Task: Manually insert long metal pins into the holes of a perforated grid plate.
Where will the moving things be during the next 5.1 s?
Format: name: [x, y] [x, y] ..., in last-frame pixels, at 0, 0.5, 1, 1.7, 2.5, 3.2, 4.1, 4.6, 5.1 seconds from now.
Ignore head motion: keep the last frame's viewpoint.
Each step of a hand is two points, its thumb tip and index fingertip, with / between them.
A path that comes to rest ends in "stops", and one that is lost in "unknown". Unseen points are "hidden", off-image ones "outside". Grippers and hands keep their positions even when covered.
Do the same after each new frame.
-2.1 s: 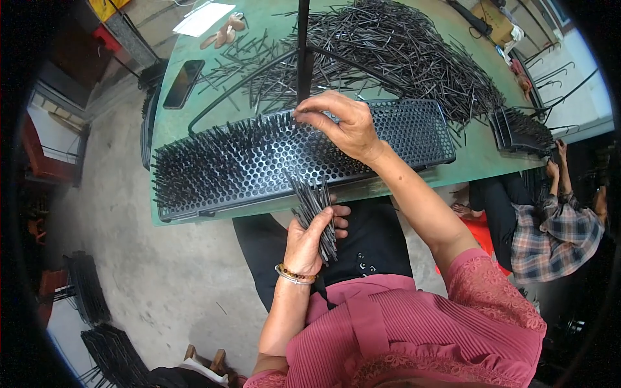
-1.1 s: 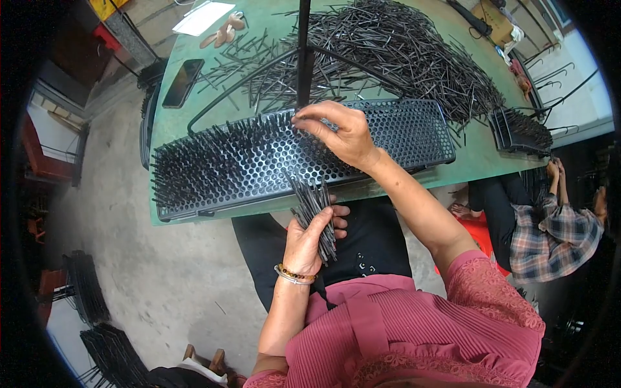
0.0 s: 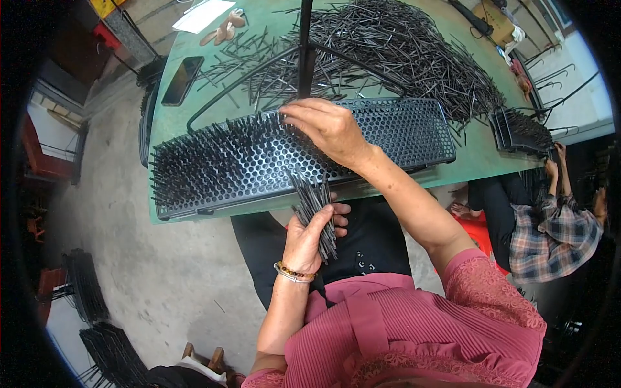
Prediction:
bundle of long metal pins: [315, 210] [314, 208] [313, 206] [312, 207] [315, 208] [304, 210] [299, 210] [299, 214] [293, 216]
few long metal pins: hidden hidden [326, 170] [310, 107] [303, 118] hidden hidden hidden hidden
few long metal pins: hidden hidden hidden hidden hidden [311, 177] [283, 125] [276, 124] [271, 124]
left hand: [329, 206]/[333, 196] [326, 203]/[331, 193] [328, 202]/[333, 193] [326, 204]/[330, 193] [330, 206]/[334, 196] [312, 202]/[319, 192] [307, 204]/[316, 203] [309, 209]/[317, 207] [303, 209]/[312, 206]
right hand: [290, 125]/[287, 111] [307, 129]/[303, 116] [324, 145]/[321, 147] [315, 93]/[313, 86] [307, 118]/[304, 103] [305, 155]/[305, 160] [281, 110]/[276, 102] [275, 107]/[271, 96] [270, 114]/[265, 103]

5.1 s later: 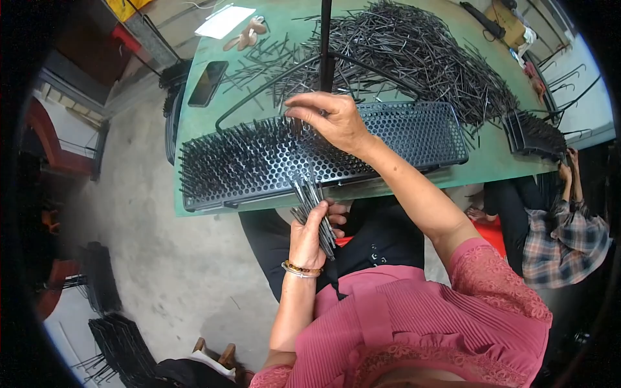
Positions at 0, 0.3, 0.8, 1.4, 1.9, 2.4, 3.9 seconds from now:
bundle of long metal pins: [313, 210] [316, 210] [318, 212] [321, 212] [322, 212] [323, 213] [326, 203]
few long metal pins: [296, 124] [294, 127] [293, 126] [291, 127] [287, 131] [285, 133] hidden
left hand: [323, 203]/[332, 201] [325, 205]/[333, 203] [327, 207]/[335, 207] [330, 208]/[337, 207] [331, 207]/[338, 207] [332, 207]/[340, 206] [341, 198]/[348, 195]
right hand: [295, 115]/[290, 104] [293, 116]/[288, 107] [291, 121]/[286, 110] [289, 122]/[286, 112] [289, 130]/[286, 120] [294, 132]/[286, 121] [324, 175]/[325, 175]

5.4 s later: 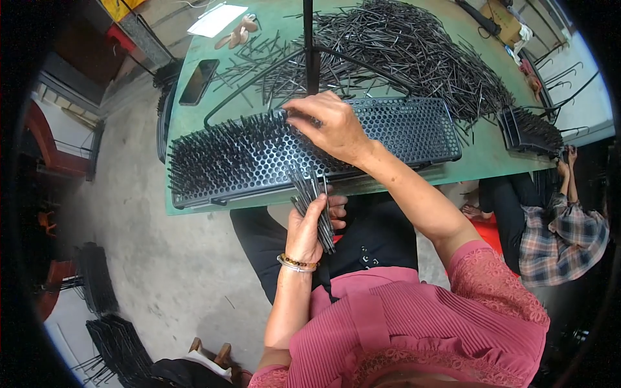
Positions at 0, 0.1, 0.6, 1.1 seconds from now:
right hand: [293, 122]/[290, 106] [293, 123]/[290, 108] [297, 119]/[291, 90] [307, 124]/[305, 112]

